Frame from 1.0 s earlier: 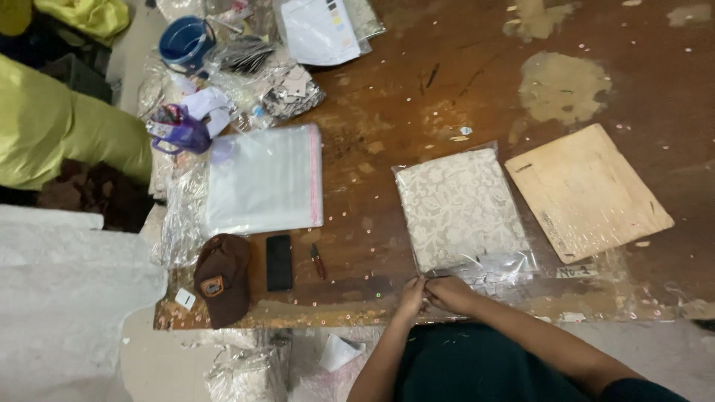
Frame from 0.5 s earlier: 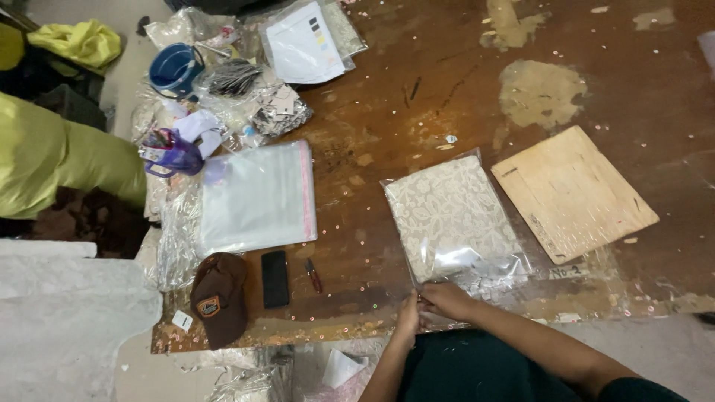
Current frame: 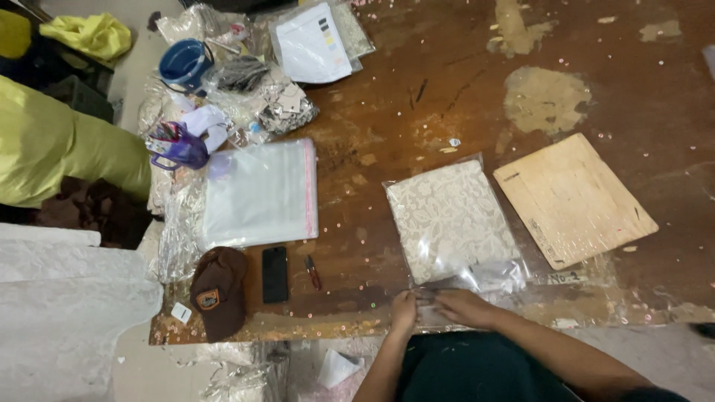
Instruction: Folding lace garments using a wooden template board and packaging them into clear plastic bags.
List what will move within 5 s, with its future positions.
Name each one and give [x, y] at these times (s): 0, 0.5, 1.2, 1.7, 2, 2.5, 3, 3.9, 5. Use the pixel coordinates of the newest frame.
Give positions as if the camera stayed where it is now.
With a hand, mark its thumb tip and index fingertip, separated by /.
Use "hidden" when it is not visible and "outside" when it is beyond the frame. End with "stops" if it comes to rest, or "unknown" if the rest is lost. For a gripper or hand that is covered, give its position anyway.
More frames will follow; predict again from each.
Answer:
lace garment in clear plastic bag: [452, 228] [452, 226] [454, 228] [453, 231] [453, 230] [454, 230] [450, 239] [449, 236] [438, 184]
left hand: [411, 291]/[423, 294] [397, 289]/[397, 279] [400, 312]/[413, 299] [395, 319]/[415, 304] [399, 318]/[412, 306] [402, 314]/[409, 306] [400, 284]/[398, 286] [490, 271]/[488, 261] [449, 229]/[441, 208]
right hand: [442, 308]/[429, 302] [649, 284]/[662, 279] [518, 299]/[510, 283] [526, 304]/[513, 287] [529, 308]/[507, 293] [514, 299]/[509, 287] [512, 267]/[516, 270] [461, 317]/[456, 305] [444, 227]/[440, 208]

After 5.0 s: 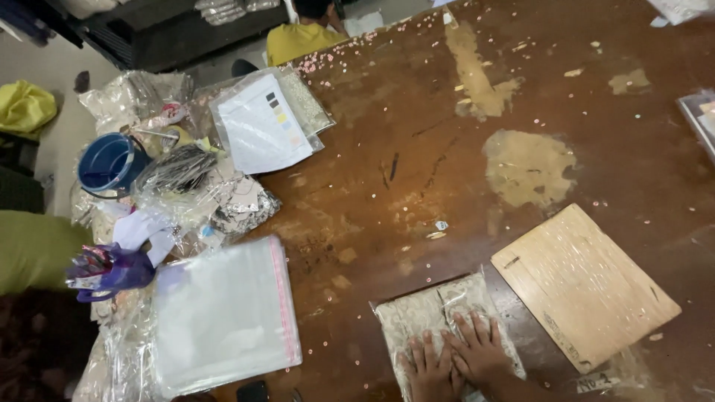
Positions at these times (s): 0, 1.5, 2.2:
lace garment in clear plastic bag: [445, 337] outside [461, 62]
left hand: [460, 366]/[446, 338] outside outside
right hand: [452, 358]/[444, 334] [470, 387]/[465, 363] outside

